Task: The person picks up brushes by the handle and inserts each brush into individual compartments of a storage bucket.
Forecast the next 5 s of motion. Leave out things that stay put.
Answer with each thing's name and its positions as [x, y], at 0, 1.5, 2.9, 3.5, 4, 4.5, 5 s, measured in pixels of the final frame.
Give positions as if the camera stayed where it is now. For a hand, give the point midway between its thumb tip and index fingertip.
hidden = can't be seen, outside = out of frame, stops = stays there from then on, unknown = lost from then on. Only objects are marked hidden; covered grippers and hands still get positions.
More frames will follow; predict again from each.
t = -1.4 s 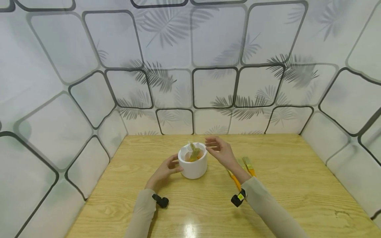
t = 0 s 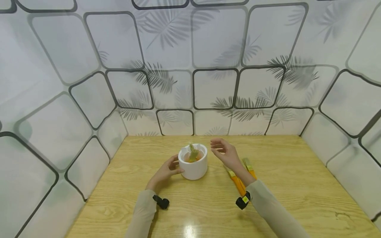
right hand: [211, 145] [217, 146] [224, 148] [226, 149] [230, 150] stops

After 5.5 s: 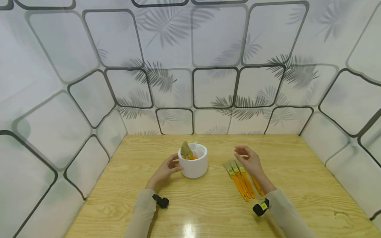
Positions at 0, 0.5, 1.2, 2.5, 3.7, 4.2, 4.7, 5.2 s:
right hand: [235, 150] [237, 151] [241, 152] [245, 157] [248, 162] [249, 164] [249, 166] [250, 168]

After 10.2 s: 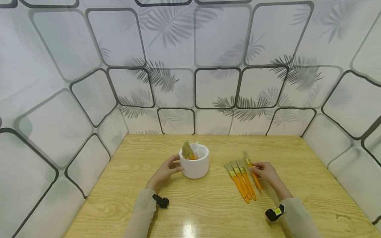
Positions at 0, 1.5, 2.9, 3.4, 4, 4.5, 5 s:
orange-handled paintbrush: [252, 173] [245, 165] [239, 158] [237, 156] [235, 153] [232, 150] [231, 149]
right hand: [250, 166] [244, 158] [237, 152] [235, 150] [233, 148] [231, 146] [230, 145]

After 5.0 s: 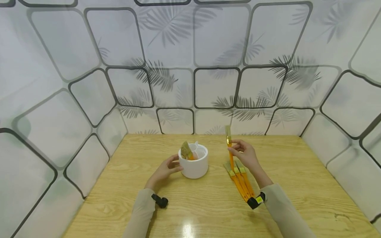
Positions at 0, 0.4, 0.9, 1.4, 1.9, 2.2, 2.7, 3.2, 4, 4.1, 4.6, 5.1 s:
orange-handled paintbrush: [230, 149] [229, 147] [228, 147] [225, 147] [222, 147] [221, 146] [219, 146] [217, 144] [215, 143] [215, 143] [214, 141] [211, 140]
right hand: [229, 145] [228, 144] [227, 144] [224, 144] [221, 144] [220, 144] [218, 143] [217, 141] [214, 141] stops

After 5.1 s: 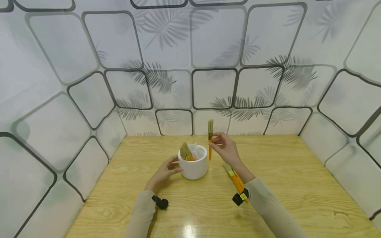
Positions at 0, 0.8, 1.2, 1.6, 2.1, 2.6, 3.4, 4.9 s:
orange-handled paintbrush: [210, 140] [209, 138] [208, 137] [206, 138] [205, 141] [204, 144] [202, 146] [198, 154]
right hand: [210, 140] [209, 138] [208, 137] [206, 139] [204, 141] [203, 143] [202, 145] [205, 146]

